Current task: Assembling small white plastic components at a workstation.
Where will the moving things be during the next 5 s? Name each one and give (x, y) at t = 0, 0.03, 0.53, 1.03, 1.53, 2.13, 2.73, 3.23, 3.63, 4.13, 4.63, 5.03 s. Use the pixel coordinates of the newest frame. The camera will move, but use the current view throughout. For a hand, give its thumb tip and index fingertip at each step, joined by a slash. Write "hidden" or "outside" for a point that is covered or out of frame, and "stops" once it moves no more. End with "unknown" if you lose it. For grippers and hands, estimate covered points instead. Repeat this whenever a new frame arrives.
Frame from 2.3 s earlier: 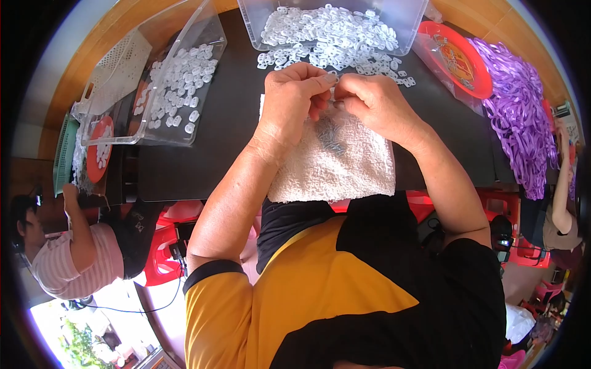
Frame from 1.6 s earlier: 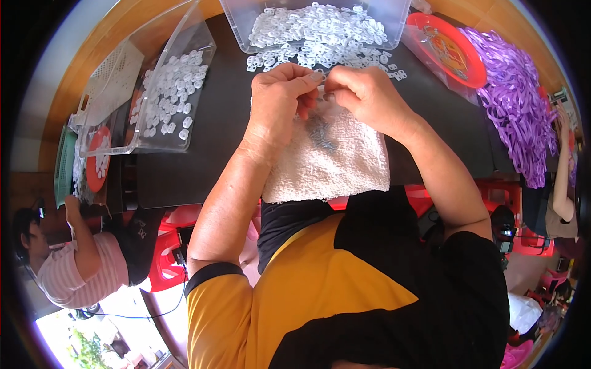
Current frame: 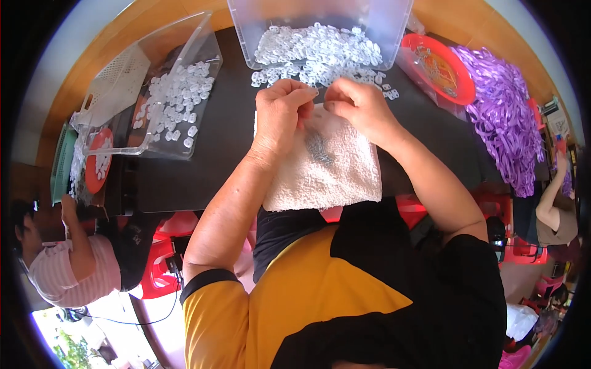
small white plastic clip base: (315, 91) (314, 90) (322, 93) (322, 96) (323, 97) (323, 90) (317, 86) (304, 83) (306, 83) (308, 83) (312, 85) (315, 87)
small white plastic clip top: hidden hidden hidden hidden (297, 45) (332, 62) (332, 80) (324, 117) (324, 117) (331, 117) (338, 117) (344, 123)
left hand: (313, 90)/(312, 96) (311, 90)/(311, 95) (319, 95)/(319, 101) (322, 100)/(320, 105) (321, 102)/(321, 105) (320, 90)/(319, 96) (313, 86)/(311, 91) (303, 81)/(301, 87) (304, 83)/(303, 88) (307, 84)/(305, 88) (310, 86)/(309, 90) (313, 88)/(310, 91)
right hand: (330, 100)/(331, 98) (329, 100)/(330, 98) (337, 28)/(342, 25) (302, 40)/(301, 37) (304, 45)/(299, 41) (341, 58)/(335, 64) (339, 77)/(334, 80) (345, 98)/(341, 97) (331, 111)/(331, 109) (335, 116)/(333, 112) (349, 118)/(345, 114) (353, 126)/(352, 119)

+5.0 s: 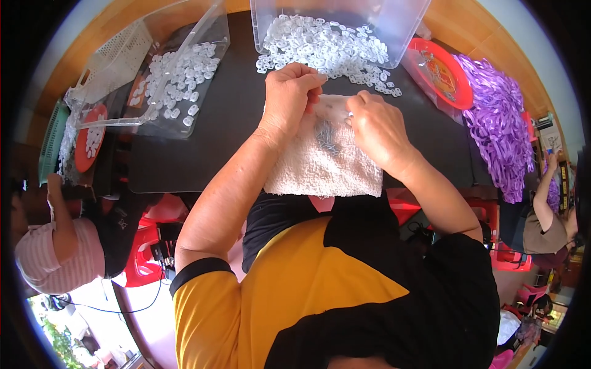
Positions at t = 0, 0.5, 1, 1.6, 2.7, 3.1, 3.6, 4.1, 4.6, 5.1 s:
small white plastic clip top: (350, 114) (347, 103) (343, 112) (342, 71) (336, 79) stops
left hand: (324, 77)/(320, 80) (321, 76)/(318, 81) (325, 79)/(323, 82) (325, 76)/(323, 81) (329, 80)/(326, 85) stops
right hand: (357, 119)/(357, 112) (353, 109)/(351, 101) (349, 107)/(349, 103) (342, 69)/(340, 77) (337, 76)/(337, 83) (335, 79)/(336, 86) (336, 81)/(338, 90) (339, 74)/(342, 85) (339, 74)/(342, 84) (334, 76)/(337, 88)

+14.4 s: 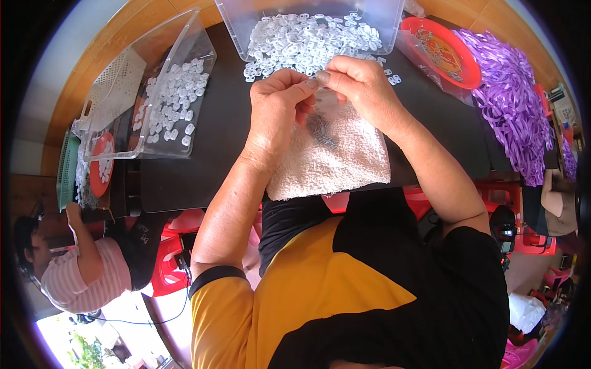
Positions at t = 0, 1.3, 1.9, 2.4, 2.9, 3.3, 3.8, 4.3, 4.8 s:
small white plastic clip base: hidden (314, 83) (312, 81) (321, 86) (322, 92) (319, 93) (327, 93) stops

